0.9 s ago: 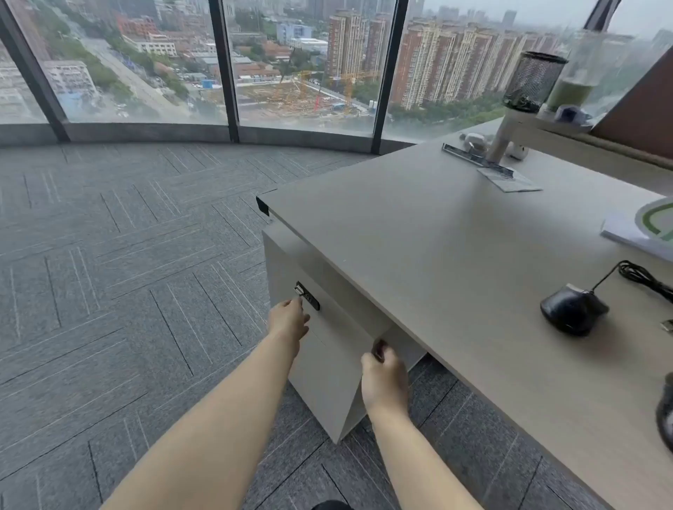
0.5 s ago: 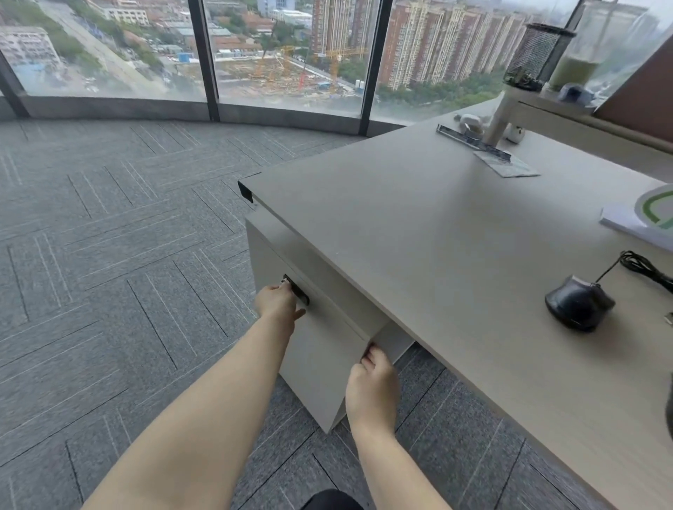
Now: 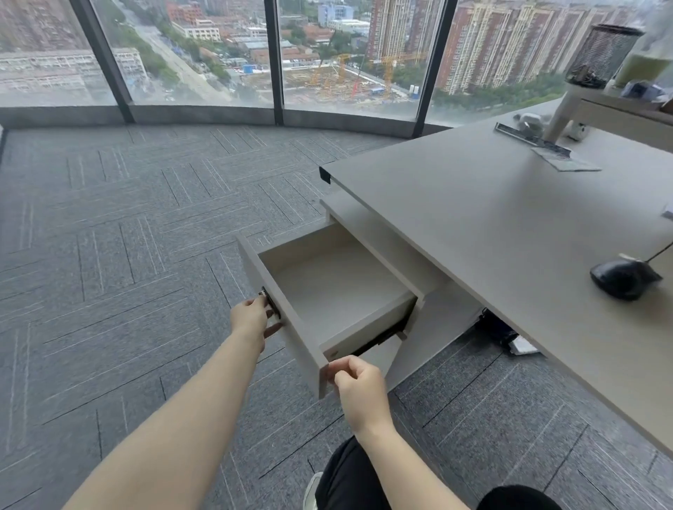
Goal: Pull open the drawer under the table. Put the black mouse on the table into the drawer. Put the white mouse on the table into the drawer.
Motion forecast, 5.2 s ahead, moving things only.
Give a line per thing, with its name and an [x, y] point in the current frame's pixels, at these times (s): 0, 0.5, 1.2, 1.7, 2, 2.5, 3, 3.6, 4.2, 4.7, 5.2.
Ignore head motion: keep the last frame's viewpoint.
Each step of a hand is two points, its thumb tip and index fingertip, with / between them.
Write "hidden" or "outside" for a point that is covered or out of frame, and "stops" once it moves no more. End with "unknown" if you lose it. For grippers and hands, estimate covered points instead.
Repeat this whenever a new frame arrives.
beige wooden drawer: [326, 297] [292, 317] [309, 308] stops
large black wired mouse: [625, 279] [625, 279] [630, 279] [626, 219] [524, 100] [302, 248] [296, 303] [291, 312] stops
small black wired mouse: hidden hidden outside outside outside [348, 261] [346, 310] [355, 305] stops
white wireless mouse: hidden hidden outside outside outside outside outside outside outside outside [326, 273]
white wireless mouse: hidden hidden outside outside hidden hidden hidden hidden outside outside [418, 281]
left hand: [265, 298]/[270, 298] [188, 332]/[195, 336] [648, 292]/[622, 255] [652, 237]/[634, 196] [551, 115]/[529, 64] [310, 257]/[294, 237] [304, 310]/[285, 293] [531, 251]/[534, 243] outside outside [329, 279]/[327, 267]
right hand: [339, 381]/[321, 376] [263, 426]/[249, 419] outside outside [664, 207]/outside [345, 271]/[352, 247] [342, 315]/[343, 291] [581, 271]/[565, 257] outside outside [392, 291]/[398, 266]

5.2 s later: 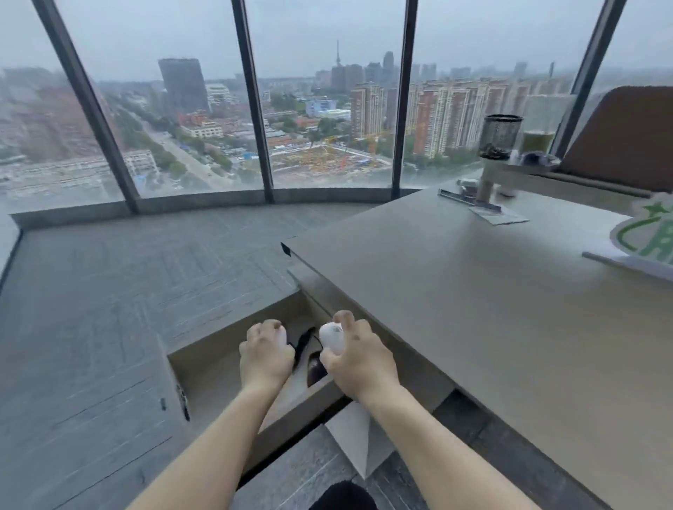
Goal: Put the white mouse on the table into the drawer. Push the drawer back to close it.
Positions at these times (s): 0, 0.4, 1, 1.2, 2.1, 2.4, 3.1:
beige wooden drawer: [247, 389] [247, 389] [247, 389] [247, 389] [278, 368] [303, 342] [332, 323]
white wireless mouse: [277, 338] [254, 360] [215, 399] [200, 413] [200, 413] hidden hidden
white wireless mouse: [332, 338] [264, 364] [257, 395] [257, 395] [257, 395] [257, 395] hidden
left hand: [282, 343]/[282, 332] [226, 385]/[228, 369] [221, 358]/[222, 338] [169, 369]/[171, 353] [243, 397]/[262, 392] [295, 361]/[308, 359] [340, 336]/[345, 336]
right hand: [329, 348]/[336, 325] [274, 377]/[280, 352] [272, 361]/[271, 362] [224, 411]/[237, 429] [271, 440]/[282, 446] [330, 397]/[338, 412] [368, 360]/[383, 368]

